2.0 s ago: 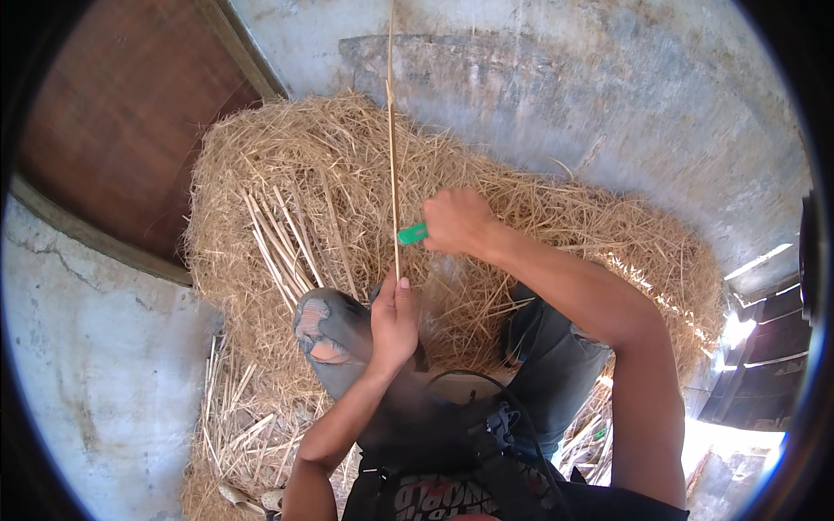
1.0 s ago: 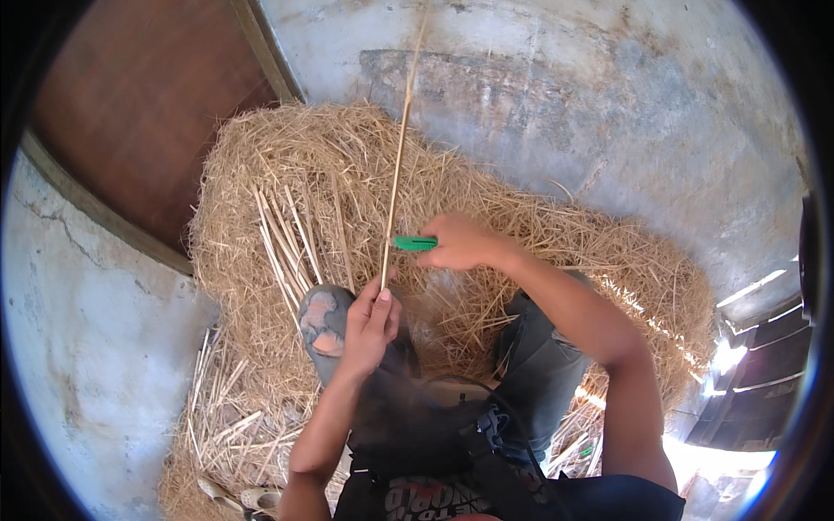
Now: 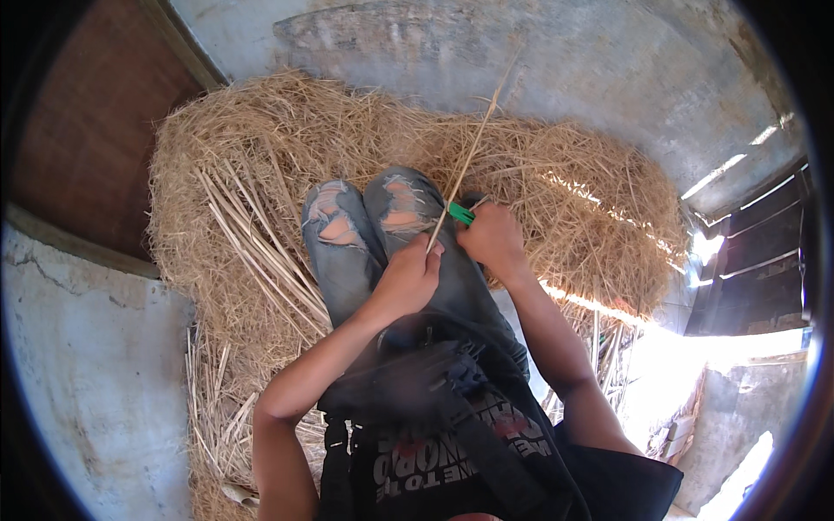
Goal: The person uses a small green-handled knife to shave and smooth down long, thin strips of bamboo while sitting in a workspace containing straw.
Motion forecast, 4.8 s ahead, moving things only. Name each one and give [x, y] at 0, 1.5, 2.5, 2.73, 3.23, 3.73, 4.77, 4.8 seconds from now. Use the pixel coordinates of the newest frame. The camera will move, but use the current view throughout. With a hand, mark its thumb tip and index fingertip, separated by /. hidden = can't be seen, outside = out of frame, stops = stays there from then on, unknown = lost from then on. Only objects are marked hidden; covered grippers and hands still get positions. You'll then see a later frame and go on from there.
green-handled utility knife: [461, 214] [494, 191] [513, 125] [513, 129] [539, 134] [488, 191] [533, 140] [533, 140]
long thin bamboo strip: [474, 146] [502, 150] [495, 142] [497, 137] [503, 127] [499, 133] [512, 169] [512, 169]
left hand: [436, 248]/[436, 248] [458, 255]/[453, 242] [449, 248]/[452, 238] [442, 243]/[453, 244] [436, 241]/[449, 244] [440, 239]/[452, 240] [459, 266]/[463, 258] [460, 266]/[464, 258]
right hand: [464, 225]/[479, 223] [483, 194]/[495, 192] [516, 133]/[525, 141] [509, 143]/[512, 149] [521, 147]/[526, 155] [495, 200]/[501, 196] [537, 146]/[545, 147] [536, 145]/[544, 146]

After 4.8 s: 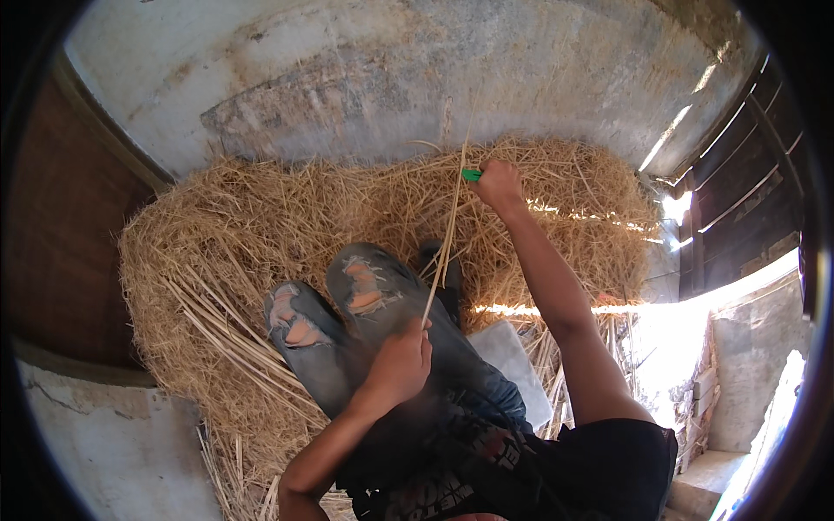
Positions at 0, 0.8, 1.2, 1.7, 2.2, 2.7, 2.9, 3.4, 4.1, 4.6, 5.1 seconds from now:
green-handled utility knife: [472, 176] [442, 175] [463, 172] [452, 177] [496, 137] [478, 133] [475, 139] [446, 163] [399, 173] [303, 66] [262, 184]
long thin bamboo strip: [452, 224] [425, 202] [441, 212] [431, 209] [429, 192] [412, 195] [399, 207] [379, 200] [368, 171] [263, 151] [216, 137]
left hand: [424, 335]/[427, 324] [408, 329]/[416, 324] [417, 336]/[418, 325] [410, 328]/[418, 325] [386, 341]/[386, 319] [374, 346]/[364, 317] [372, 344]/[365, 317] [363, 340]/[365, 321] [366, 329]/[383, 319] [296, 287]/[322, 291] [251, 226]/[269, 249]
right hand: [476, 181]/[484, 179] [444, 192]/[452, 190] [469, 179]/[474, 175] [440, 201]/[442, 201] [471, 137]/[464, 143] [449, 129]/[452, 139] [453, 129]/[450, 143] [430, 172]/[441, 168] [366, 191]/[369, 187] [252, 96]/[265, 88] [257, 201]/[269, 197]

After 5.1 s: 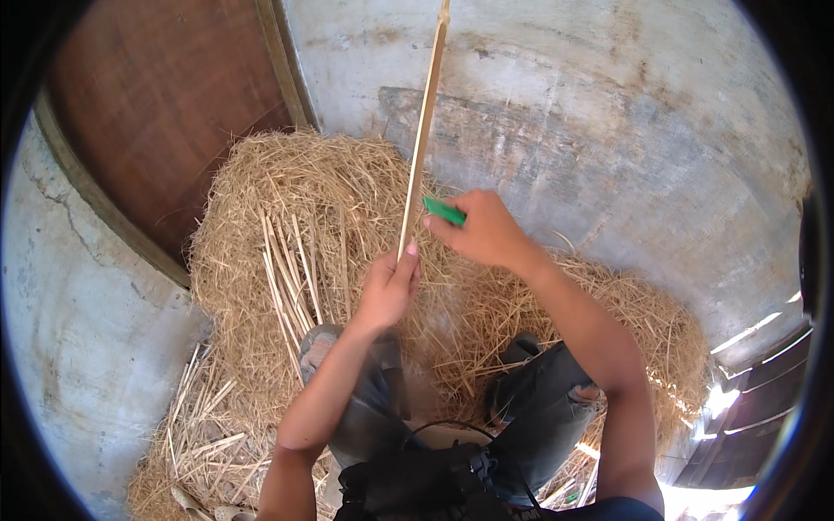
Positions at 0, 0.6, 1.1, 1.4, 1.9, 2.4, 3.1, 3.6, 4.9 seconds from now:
green-handled utility knife: [446, 212] [443, 234] [441, 231] [436, 233] [425, 236] [489, 166] [401, 269] [382, 294] [445, 214]
long thin bamboo strip: [424, 133] [417, 164] [426, 165] [421, 175] [411, 177] [464, 233] [350, 208] [361, 211] [417, 270]
left hand: [412, 245]/[413, 275] [418, 259]/[423, 289] [421, 268]/[423, 297] [424, 281]/[428, 303] [416, 293]/[423, 314] [429, 387]/[427, 401] [358, 337]/[377, 355] [364, 341]/[387, 355] [382, 402]/[392, 421]
right hand: [433, 226]/[443, 228] [443, 240]/[454, 243] [443, 238]/[454, 240] [451, 242]/[455, 242] [449, 233]/[454, 240] [500, 185]/[503, 189] [414, 281]/[419, 278] [407, 301]/[412, 301] [464, 222]/[467, 227]

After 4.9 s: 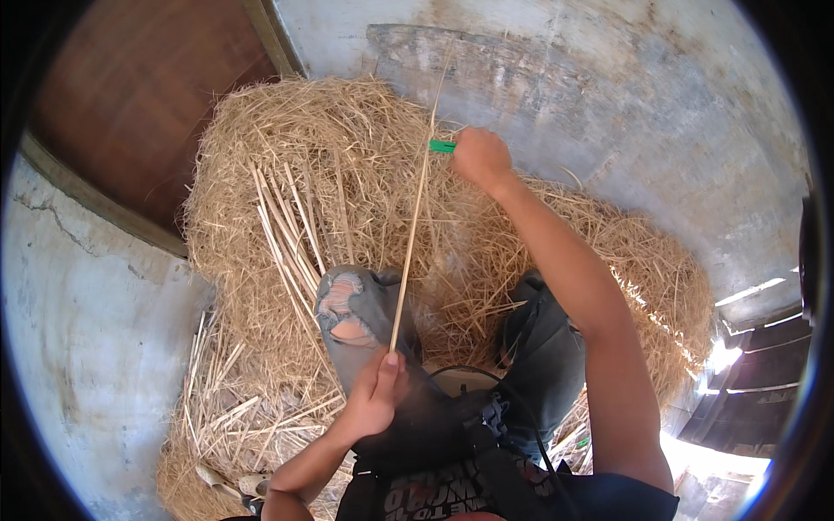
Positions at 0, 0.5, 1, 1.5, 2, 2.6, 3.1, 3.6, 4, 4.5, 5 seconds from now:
green-handled utility knife: [443, 147] [439, 138] [473, 109] [436, 125] [461, 107] [447, 126] [428, 148] [444, 145] [406, 193] [385, 211] [419, 142]
long thin bamboo strip: [418, 204] [410, 193] [371, 174] [410, 183] [422, 189] [380, 157] [302, 51] [376, 209] [361, 203] [371, 194] [400, 211]
left hand: [391, 351]/[403, 371] [361, 346]/[369, 372] [333, 337]/[346, 364] [354, 352]/[364, 373] [363, 356]/[371, 378] [401, 339]/[397, 349] [316, 254]/[297, 226] [321, 278]/[315, 270] [346, 280]/[362, 291] [374, 281]/[364, 257] [391, 301]/[391, 277]
right hand: [464, 155]/[467, 160] [459, 142]/[464, 147] [461, 134]/[469, 138] [418, 145]/[425, 123] [432, 123]/[438, 127] [415, 144]/[419, 145] [418, 159]/[418, 160] [467, 147]/[441, 132] [425, 201]/[428, 199] [412, 215]/[418, 215] [414, 168]/[424, 176]

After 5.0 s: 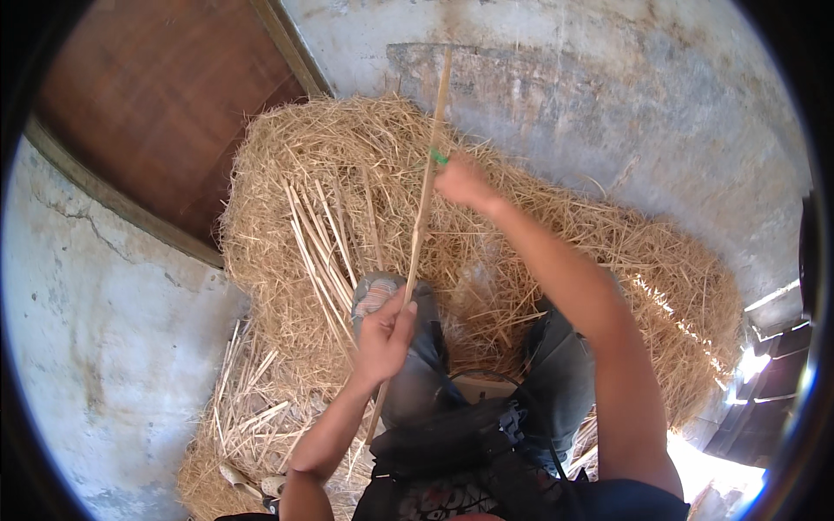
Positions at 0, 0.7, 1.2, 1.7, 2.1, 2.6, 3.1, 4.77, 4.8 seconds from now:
green-handled utility knife: [439, 158] [417, 231] [494, 123] [431, 230] [423, 230] [494, 149] [409, 243] [433, 205] [428, 212]
long thin bamboo strip: [421, 224] [401, 213] [426, 245] [416, 215] [407, 227] [376, 226] [389, 223] stops
left hand: [413, 309]/[414, 286] [397, 296]/[390, 277] [400, 324]/[392, 299] [409, 306]/[399, 285] [400, 300]/[392, 284] [376, 315]/[373, 297] [390, 308]/[385, 292] stops
right hand: [435, 183]/[445, 190] [443, 237]/[446, 236] [510, 140]/[510, 145] [455, 240]/[455, 236] [448, 226]/[451, 226] [501, 160]/[501, 163] [435, 242]/[433, 243] [435, 217]/[443, 223] [432, 223]/[441, 229]

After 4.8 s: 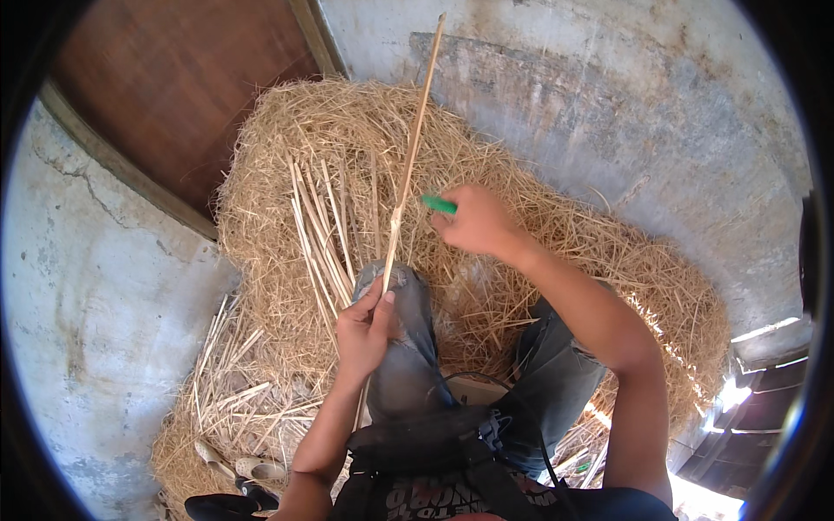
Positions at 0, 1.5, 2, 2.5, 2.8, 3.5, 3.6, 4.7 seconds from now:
green-handled utility knife: [439, 204] [419, 209] [434, 183] [454, 140] [577, 130] [518, 130] [499, 136] [455, 184]
long thin bamboo strip: [397, 211] [392, 209] [405, 213] [412, 218] [424, 224] [448, 218] [443, 212] [369, 195]
left hand: [389, 297]/[384, 279] [386, 290]/[392, 276] [394, 301]/[386, 281] [395, 313]/[394, 296] [368, 344]/[371, 326] [389, 324]/[384, 287] [396, 312]/[390, 273] [363, 266]/[355, 235]
right hand: [442, 217]/[450, 223] [430, 217]/[436, 219] [457, 191]/[456, 193] [475, 149]/[477, 155] [571, 143]/[576, 150] [481, 128]/[473, 148] [463, 137]/[458, 162] [467, 203]/[477, 206]

